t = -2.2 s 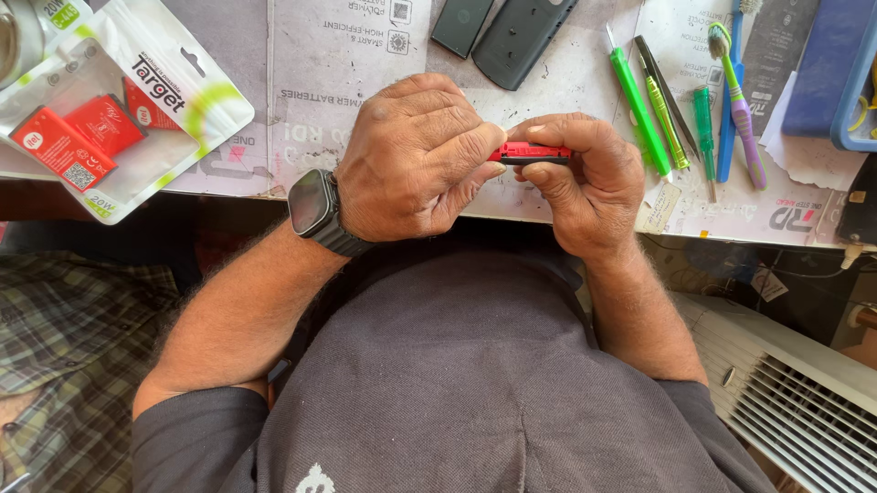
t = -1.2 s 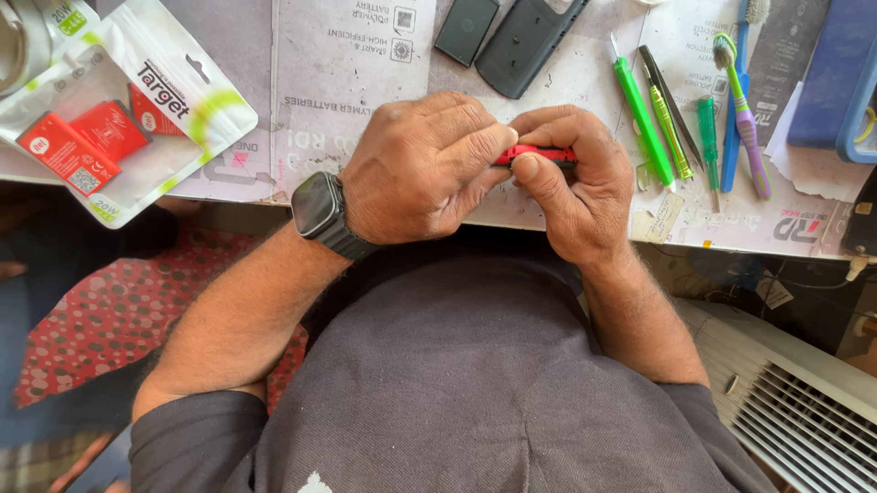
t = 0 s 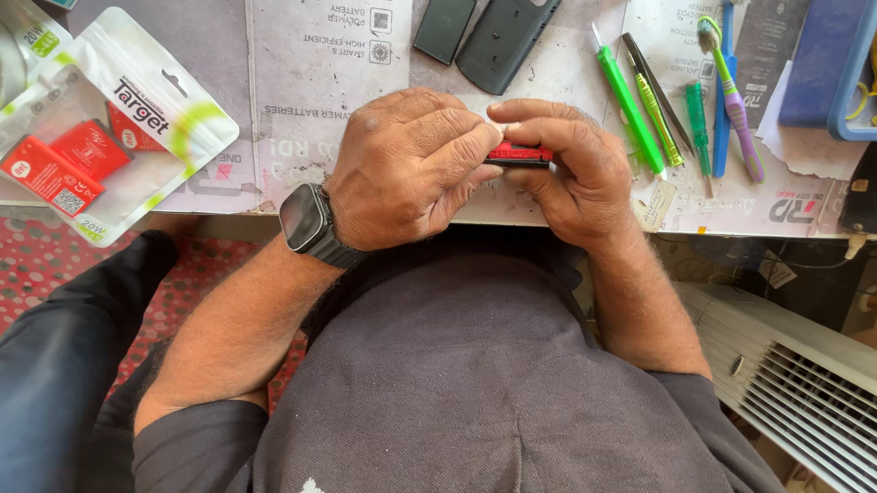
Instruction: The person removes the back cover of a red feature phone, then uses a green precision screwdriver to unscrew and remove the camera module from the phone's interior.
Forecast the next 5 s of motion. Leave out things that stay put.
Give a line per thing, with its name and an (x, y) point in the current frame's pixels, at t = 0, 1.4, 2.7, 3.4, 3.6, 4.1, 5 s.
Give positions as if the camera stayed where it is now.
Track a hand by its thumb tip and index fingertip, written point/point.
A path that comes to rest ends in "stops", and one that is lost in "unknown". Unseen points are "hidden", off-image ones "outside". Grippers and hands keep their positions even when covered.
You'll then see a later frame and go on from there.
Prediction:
red and black feature phone: (499, 153) (469, 152) (497, 14) outside outside outside outside
left hand: (501, 173)/(497, 135) (468, 124)/(480, 84) (513, 64)/(487, 42) (734, 8)/outside outside outside (682, 3)/outside
right hand: (500, 173)/(514, 131) (552, 139)/(513, 104) (432, 222)/(502, 170) (415, 159)/(492, 98) (419, 151)/(495, 99) (413, 145)/(492, 91) (400, 151)/(466, 107)

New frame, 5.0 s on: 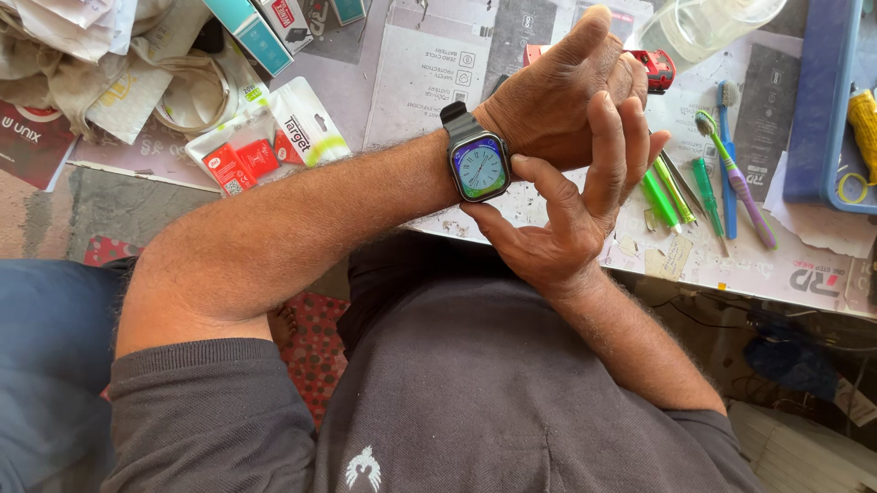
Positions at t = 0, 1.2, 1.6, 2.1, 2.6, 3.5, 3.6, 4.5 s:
red and black feature phone: (600, 66) (519, 218) (520, 227) (523, 234) (526, 235) stops
left hand: (656, 111)/(587, 94) (524, 230)/(526, 207) (510, 225)/(527, 219) (520, 232)/(526, 223) (522, 233)/(529, 223) stops
right hand: (469, 196)/(514, 166) (555, 230)/(559, 206) (569, 226)/(564, 210) (542, 240)/(552, 217) (537, 241)/(547, 220) (541, 236)/(547, 224) (543, 237)/(550, 225) (557, 239)/(553, 221)

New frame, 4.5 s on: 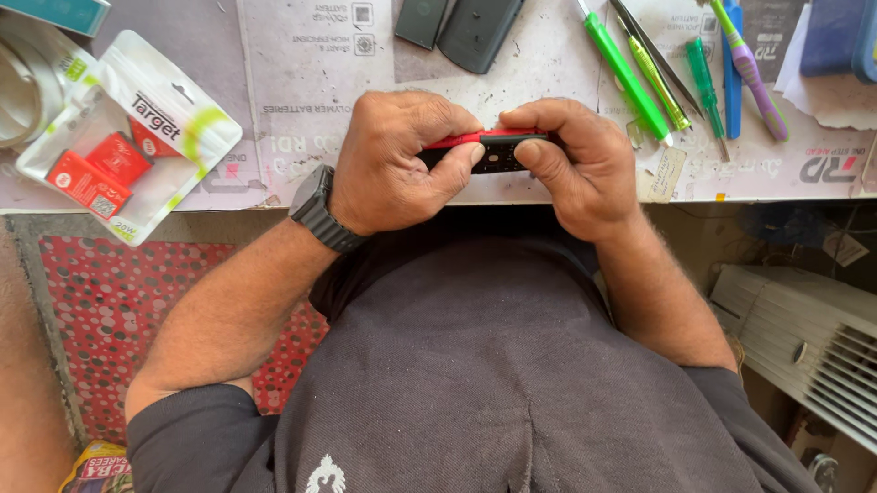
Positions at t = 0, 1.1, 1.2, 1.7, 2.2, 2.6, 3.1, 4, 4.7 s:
red and black feature phone: (485, 148) (487, 154) (487, 153) (486, 153) (495, 141) (504, 153) (518, 146) (531, 136) (533, 132)
left hand: (477, 148)/(476, 132) (482, 149)/(485, 138) (479, 147)/(484, 137) (478, 142)/(481, 137) (480, 152)/(483, 126) (507, 166)/(495, 136) (516, 176)/(510, 132) (526, 153)/(528, 101) (513, 139)/(523, 108)
right hand: (519, 146)/(512, 120) (540, 140)/(527, 125) (539, 141)/(526, 127) (548, 140)/(529, 127) (526, 149)/(534, 105) (522, 173)/(535, 124) (527, 175)/(534, 134) (522, 158)/(538, 112) (519, 154)/(542, 112)

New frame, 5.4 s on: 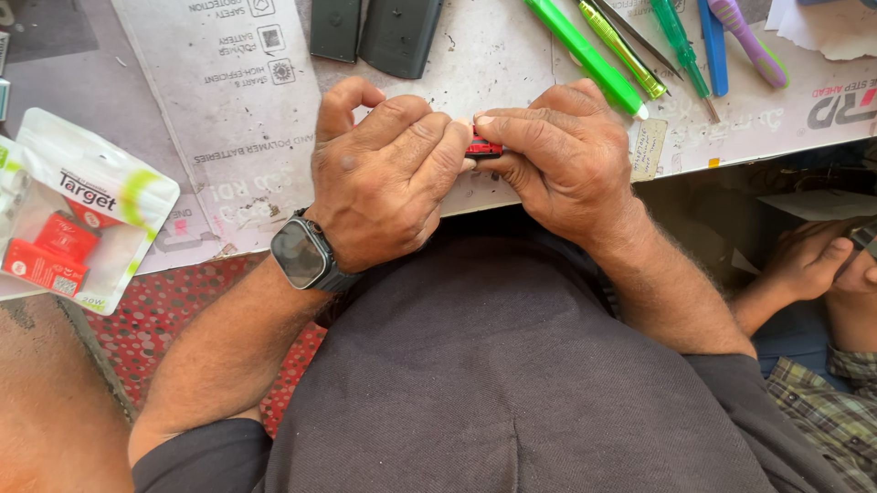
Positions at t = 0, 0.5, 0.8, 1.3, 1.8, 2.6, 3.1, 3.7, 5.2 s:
red and black feature phone: (480, 144) (478, 145) (467, 149) (444, 149) (442, 153) (411, 149) (396, 118) (386, 108) (350, 138)
left hand: (457, 153)/(457, 125) (446, 157)/(462, 122) (470, 157)/(459, 127) (454, 168)/(431, 108) (396, 159)/(375, 77) (391, 163)/(364, 77) (378, 143)/(353, 87) (376, 147)/(344, 91) (382, 184)/(338, 48)
right hand: (471, 165)/(484, 124) (470, 164)/(481, 128) (481, 186)/(521, 119) (489, 152)/(493, 117) (533, 139)/(519, 101) (511, 160)/(488, 111) (493, 157)/(489, 95) (466, 167)/(476, 90) (411, 215)/(400, 162)

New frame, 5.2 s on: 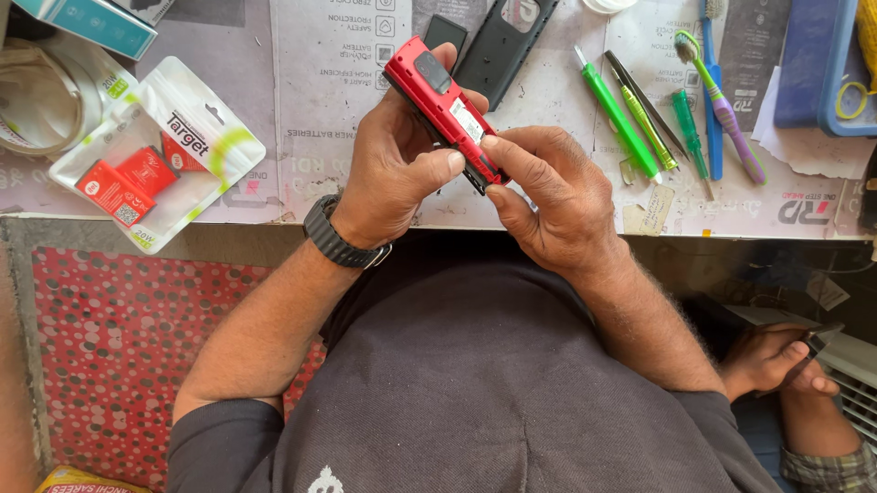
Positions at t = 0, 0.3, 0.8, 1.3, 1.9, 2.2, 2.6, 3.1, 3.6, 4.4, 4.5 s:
red and black feature phone: (447, 116) (446, 116) (446, 119) (440, 111) (439, 104) (436, 103) (413, 97) stops
left hand: (458, 160)/(447, 54) (460, 164)/(448, 64) (451, 165)/(449, 63) (438, 149)/(435, 56) (447, 158)/(433, 53) (445, 152)/(437, 60) (424, 163)/(414, 53) (444, 178)/(414, 52) (426, 160)/(417, 67) (432, 155)/(423, 62) (432, 152)/(424, 65)
right hand: (482, 185)/(489, 138) (482, 189)/(488, 142) (483, 183)/(485, 136) (471, 187)/(484, 118) (468, 172)/(495, 113) (461, 173)/(490, 111) (441, 172)/(463, 104) (452, 184)/(467, 115) (444, 177)/(443, 102) (443, 179)/(448, 96) (436, 183)/(448, 97)

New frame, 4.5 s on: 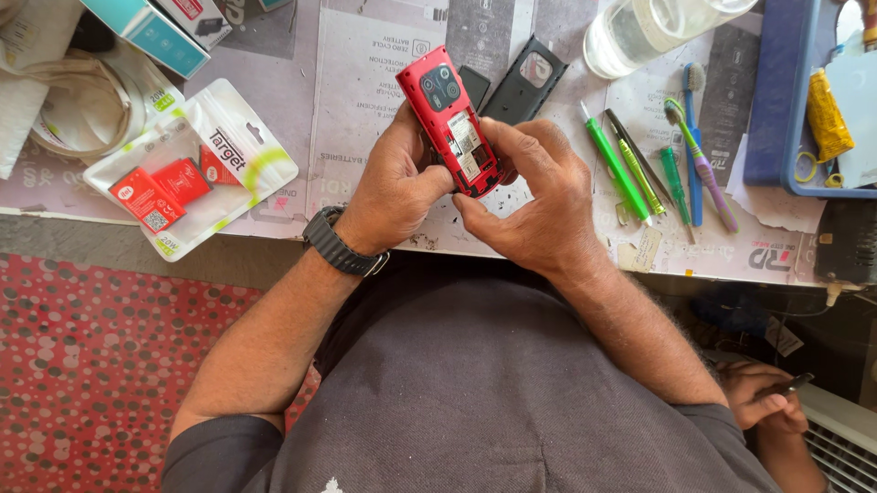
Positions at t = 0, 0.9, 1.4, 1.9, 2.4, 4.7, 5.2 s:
red and black feature phone: (449, 122) (468, 114) (469, 116) (467, 122) (476, 135) (528, 180) (514, 164)
left hand: (457, 169)/(457, 93) (457, 176)/(475, 94) (481, 181)/(478, 83) (483, 185)/(478, 97) (469, 152)/(439, 76) unknown
right hand: (461, 195)/(483, 119) (470, 196)/(502, 107) (489, 195)/(500, 105) (495, 192)/(493, 108) (503, 170)/(506, 128) (510, 220)/(553, 152) (512, 211)/(552, 140)

